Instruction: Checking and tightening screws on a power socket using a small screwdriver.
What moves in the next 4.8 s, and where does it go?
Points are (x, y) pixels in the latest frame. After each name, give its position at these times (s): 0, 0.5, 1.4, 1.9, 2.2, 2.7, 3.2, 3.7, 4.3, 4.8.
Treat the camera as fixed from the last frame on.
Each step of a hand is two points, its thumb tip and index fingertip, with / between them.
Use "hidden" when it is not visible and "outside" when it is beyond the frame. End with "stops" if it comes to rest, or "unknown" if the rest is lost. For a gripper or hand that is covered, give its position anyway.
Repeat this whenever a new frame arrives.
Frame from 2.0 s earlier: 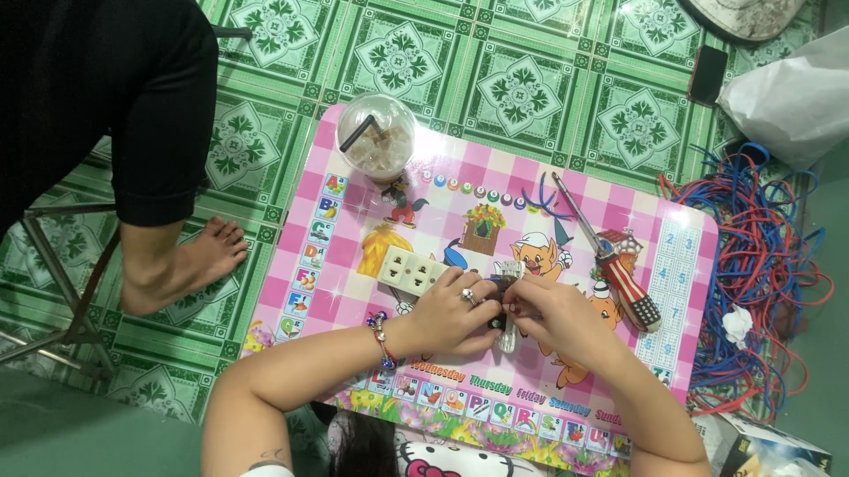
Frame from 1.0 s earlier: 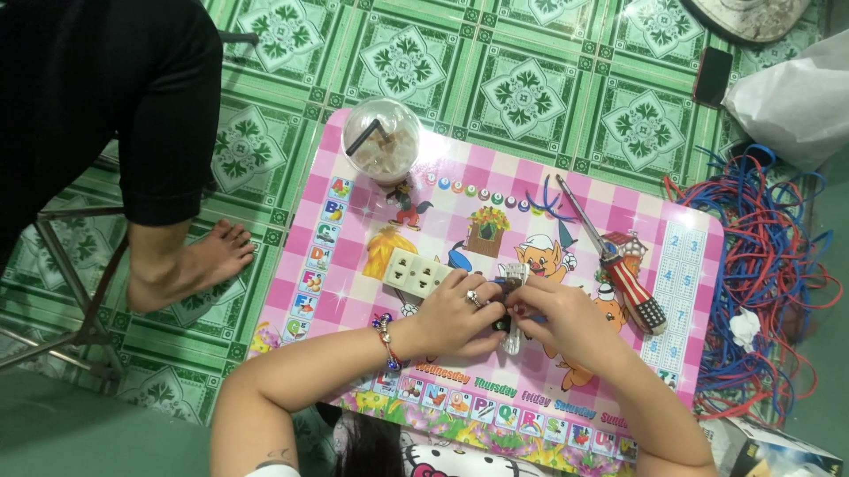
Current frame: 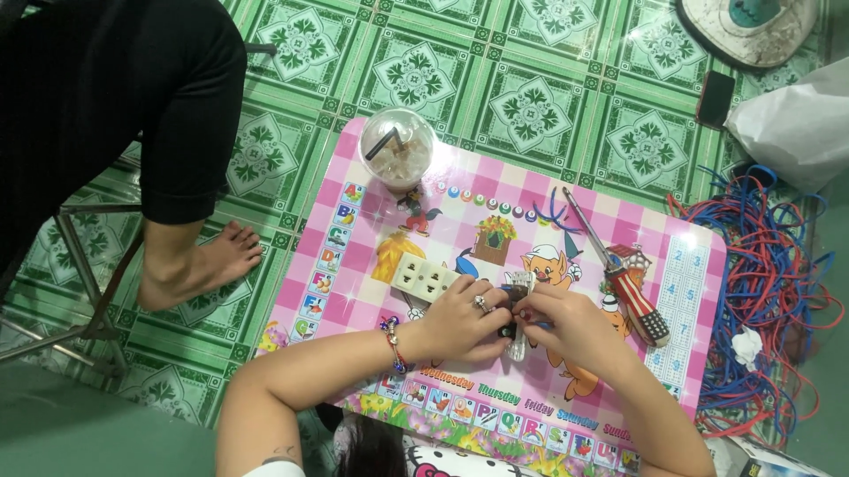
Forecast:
cream power socket with wired dark module: (446, 285) (448, 285) (448, 284) (447, 284) (448, 284) (449, 285) (452, 286) (446, 286) (456, 298) (460, 300)
left hand: (511, 339)/(501, 320) (513, 339)/(505, 320) (512, 338)/(503, 319) (513, 338)/(503, 319) (514, 338)/(504, 319) (514, 340)/(504, 320) (513, 337)/(504, 319) (511, 342)/(503, 320) (466, 273)/(415, 194) (465, 273)/(403, 194)

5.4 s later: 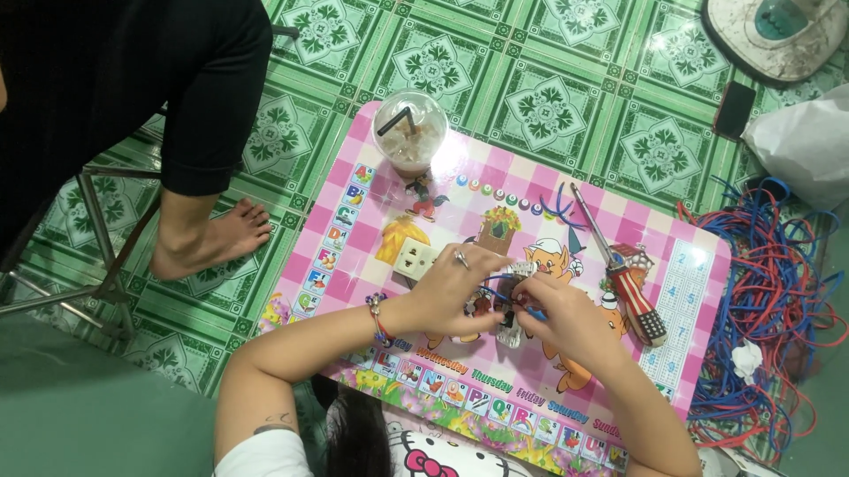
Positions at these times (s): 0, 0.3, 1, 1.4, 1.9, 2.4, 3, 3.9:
cream power socket with wired dark module: (440, 270) (443, 269) (446, 270) (453, 272) stops
small clear screwdriver with red cap: hidden hidden hidden hidden (585, 296) (570, 314) (591, 293) (578, 305)
left hand: (504, 322)/(515, 261) (507, 347)/(524, 276) (508, 348)/(512, 287) (512, 347)/(520, 328) (513, 338)/(527, 325) stops
right hand: (517, 311)/(519, 298) (518, 311)/(520, 300) (517, 308)/(517, 298) (519, 303)/(516, 294) (562, 297)/(572, 281) (567, 313)/(569, 306) (587, 307)/(578, 282) (559, 304)/(564, 299)

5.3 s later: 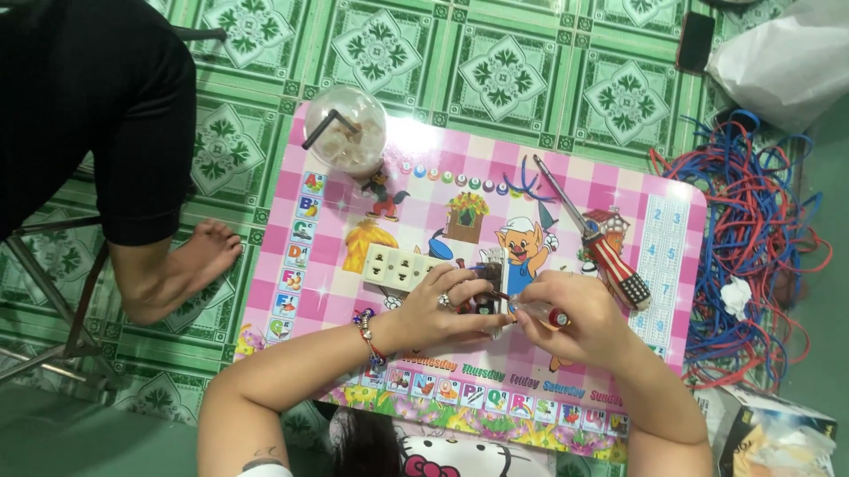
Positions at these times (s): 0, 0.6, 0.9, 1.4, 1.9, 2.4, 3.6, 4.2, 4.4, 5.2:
right hand: (518, 313)/(517, 305) (517, 310)/(515, 295) (523, 310)/(519, 296) (520, 312)/(517, 300) (518, 313)/(514, 300) (522, 314)/(518, 301) (519, 308)/(519, 296) (517, 318)/(514, 308) (520, 318)/(515, 306) (522, 300)/(522, 285)

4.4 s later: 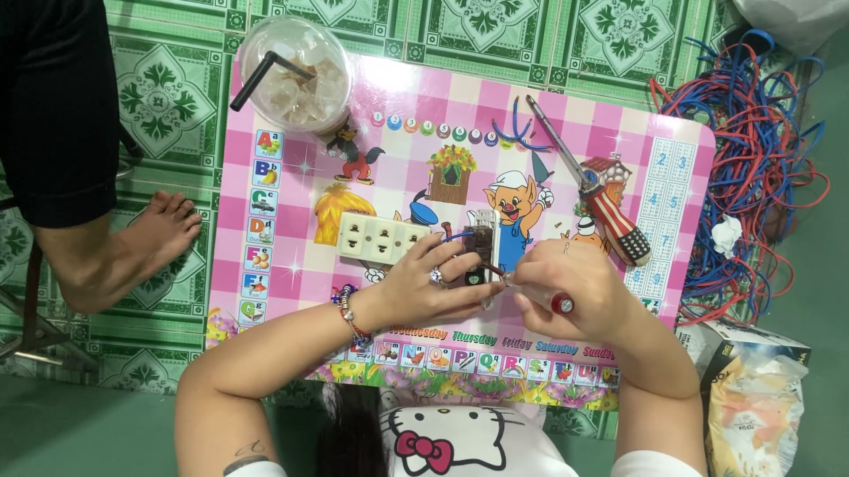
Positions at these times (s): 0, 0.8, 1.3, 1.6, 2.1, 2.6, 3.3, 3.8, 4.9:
small clear screwdriver with red cap: (535, 293) (535, 270) (542, 286) (539, 290) (535, 288) (529, 285) (527, 292) stops
right hand: (514, 295)/(508, 282) (516, 274)/(516, 259) (513, 286)/(518, 277) (514, 291)/(516, 283) (512, 292)/(514, 283) (509, 291)/(508, 282) (512, 295)/(507, 287) stops

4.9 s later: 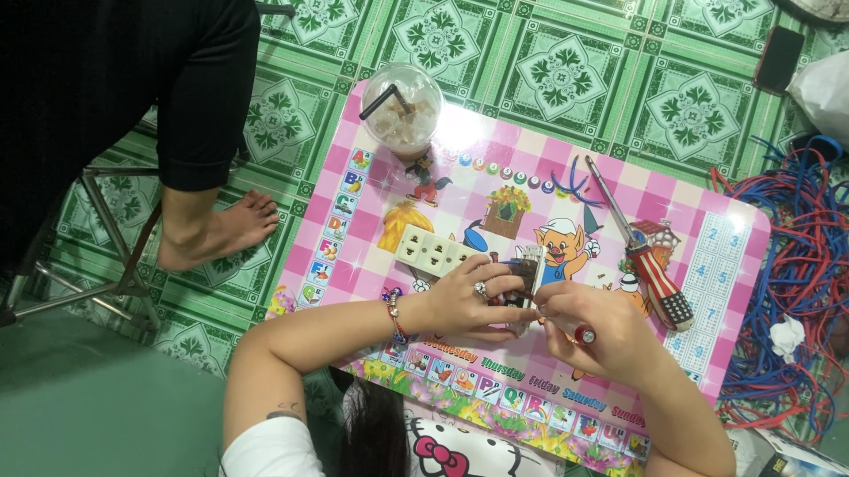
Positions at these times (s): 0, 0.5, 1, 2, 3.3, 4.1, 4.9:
small clear screwdriver with red cap: (561, 322) (561, 320) (563, 316) (560, 315) (587, 312) (580, 318) (561, 310)
right hand: (548, 322)/(545, 315) (545, 322)/(542, 313) (550, 320)/(551, 309) (549, 317)/(550, 307) (563, 311)/(565, 304) (556, 313)/(559, 308) (546, 316)/(557, 305)

